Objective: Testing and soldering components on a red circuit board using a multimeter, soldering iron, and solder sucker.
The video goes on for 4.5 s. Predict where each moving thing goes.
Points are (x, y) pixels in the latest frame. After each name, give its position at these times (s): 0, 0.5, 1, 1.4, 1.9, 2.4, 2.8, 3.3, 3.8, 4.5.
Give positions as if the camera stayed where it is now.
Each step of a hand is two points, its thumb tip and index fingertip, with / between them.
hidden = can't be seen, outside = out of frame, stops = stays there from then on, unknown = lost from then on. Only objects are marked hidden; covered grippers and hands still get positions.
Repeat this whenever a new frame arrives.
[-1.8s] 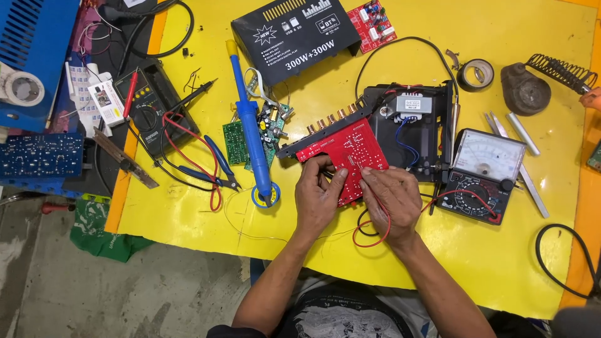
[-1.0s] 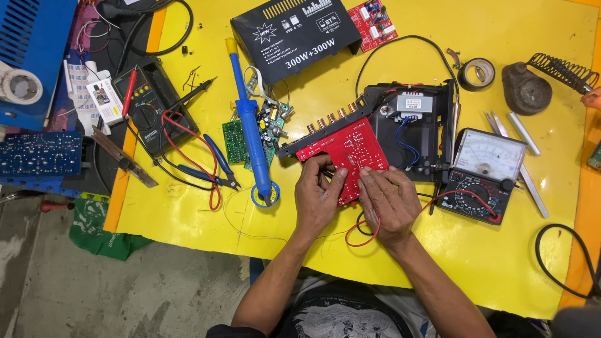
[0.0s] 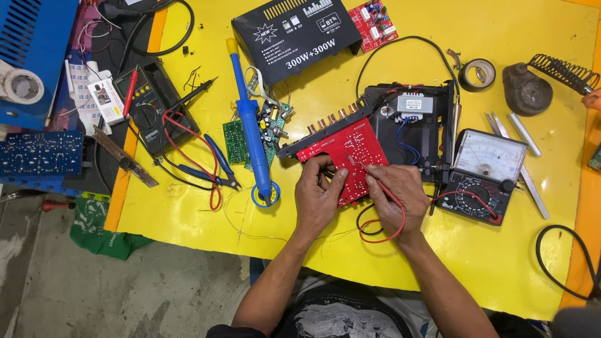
red multimeter test probe: (380, 184) (380, 183) (379, 184) (385, 175) (391, 153) (390, 150) (389, 150) (388, 176) (366, 192) (361, 195)
right hand: (367, 178)/(367, 170) (366, 177)/(367, 171) (364, 177)/(365, 171) (368, 174)/(368, 165) (371, 157)/(370, 151) (369, 158)/(368, 153) (369, 157)/(368, 152) (372, 178)/(373, 167) (354, 184)/(356, 174) (351, 182)/(353, 173)

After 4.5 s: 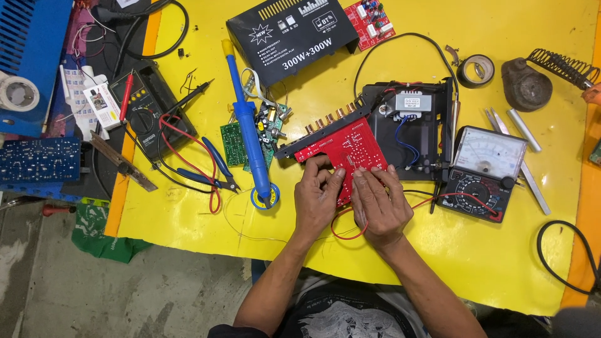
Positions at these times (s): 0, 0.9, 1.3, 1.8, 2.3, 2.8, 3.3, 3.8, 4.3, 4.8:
red multimeter test probe: (361, 195) (386, 173) (390, 150) (387, 146) (389, 144) stops
right hand: (350, 183)/(352, 173) (368, 172)/(370, 162) (368, 158)/(368, 154) (366, 157)/(367, 155) (367, 155)/(367, 152) stops

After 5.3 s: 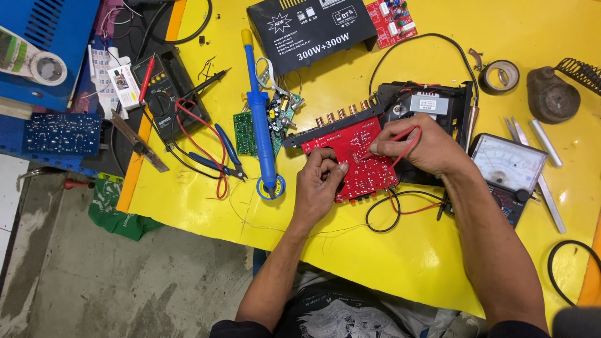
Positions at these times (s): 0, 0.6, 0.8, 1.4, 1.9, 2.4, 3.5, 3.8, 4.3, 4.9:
red multimeter test probe: (395, 138) (419, 221) (391, 244) stops
orange soldering iron: outside outside outside (582, 122) (552, 129) (417, 88) (396, 80) (394, 80) (382, 79) (381, 78)
right hand: (371, 152)/(373, 152) (408, 221)/(391, 209) (508, 204)/(493, 186) outside (591, 108)/(561, 120) (397, 85)/(399, 102) (380, 83)/(386, 97) (378, 83)/(384, 97) (369, 85)/(375, 95) (368, 81)/(384, 96)

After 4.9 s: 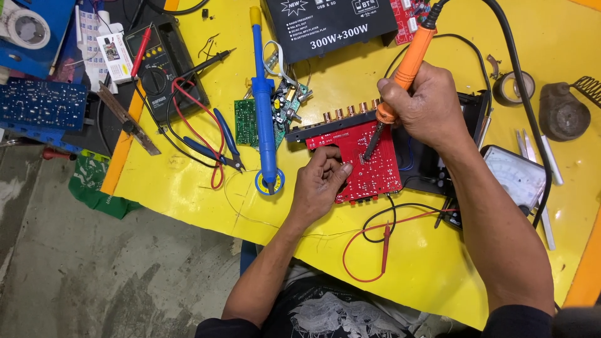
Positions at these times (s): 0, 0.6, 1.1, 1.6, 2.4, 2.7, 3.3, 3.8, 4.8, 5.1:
orange soldering iron: (400, 81) (396, 80) (376, 79) (364, 81) (411, 85) (532, 106) (542, 195) (528, 222) (436, 223) (435, 222)
blue solder sucker with yellow cap: (262, 94) (262, 94) (262, 94) (262, 94) (262, 94) (262, 94) (265, 94) (327, 237) (264, 162) (267, 149)
left hand: (349, 168)/(342, 160) (349, 168)/(342, 160) (349, 167)/(342, 160) (350, 167)/(342, 160) (350, 167)/(343, 160) (339, 172)/(335, 159) (283, 121)/(271, 109) (332, 252)/(322, 241) (275, 193)/(286, 118) (262, 173)/(283, 113)
right hand: (383, 81)/(398, 99) (379, 81)/(393, 98) (360, 84)/(376, 100) (352, 90)/(365, 109) (391, 90)/(400, 107) (511, 90)/(512, 111) (526, 191)/(540, 172) (528, 242)/(530, 204) (430, 219)/(432, 208) (429, 216)/(430, 205)

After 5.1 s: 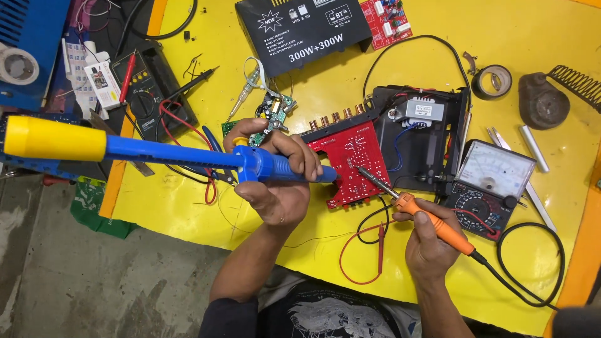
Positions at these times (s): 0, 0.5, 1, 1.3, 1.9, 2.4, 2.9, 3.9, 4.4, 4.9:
orange soldering iron: (426, 219) (427, 219) (425, 219) (422, 221) (422, 221) (456, 234) (544, 226) (581, 240) (547, 251) (531, 247)
blue solder sucker with yellow cap: (252, 164) (267, 161) (273, 164) (275, 158) (294, 140) (200, 143) (339, 231) (221, 113) (228, 115) (224, 136)
left hand: (244, 191)/(262, 132) (267, 184)/(278, 132) (273, 187)/(283, 135) (276, 183)/(285, 129) (293, 156)/(300, 113) (192, 175)/(213, 114) (336, 243)/(340, 217) (178, 109)/(237, 103) (186, 108)/(233, 105) (235, 129)/(219, 123)
right hand: (420, 214)/(420, 203) (421, 215)/(422, 203) (417, 214)/(419, 203) (414, 214)/(416, 203) (412, 215)/(415, 203) (448, 230)/(454, 214) (545, 257)/(547, 217) outside/(577, 235) (569, 273)/(555, 232) (548, 265)/(536, 226)

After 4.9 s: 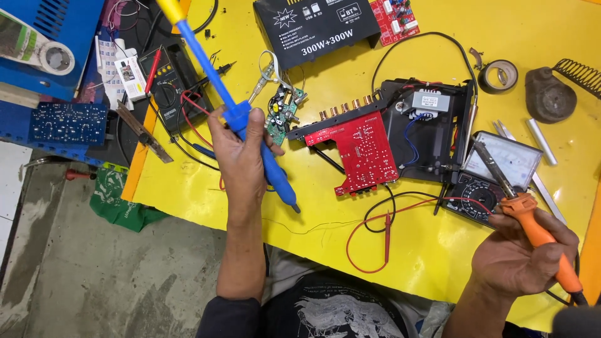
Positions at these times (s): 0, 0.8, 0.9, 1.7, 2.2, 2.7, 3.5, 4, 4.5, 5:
orange soldering iron: (537, 231) (412, 229) (391, 230) (416, 217) (455, 189) (432, 188) (410, 201) (442, 191) (438, 190) (437, 187)
blue solder sucker with yellow cap: (240, 123) (256, 106) stops
thin solder wire strand: (298, 233) (283, 224) (283, 221) (284, 221) (279, 209) (287, 210) (288, 213) (285, 212) stops
left hand: (253, 110)/(238, 106) (345, 232)/(341, 218) (342, 223)/(341, 223) (360, 219)/(362, 215) (346, 174)/(343, 174) (347, 163)/(344, 167) (351, 178)/(343, 181) (348, 174)/(344, 174) stops
right hand: (553, 247)/(542, 212) (384, 241)/(396, 220) (364, 248)/(378, 224) (391, 219)/(402, 213) (442, 189)/(449, 169) (417, 191)/(428, 174) (394, 207)/(404, 186) (437, 187)/(432, 179) (431, 182)/(427, 175) (430, 180)/(427, 174)

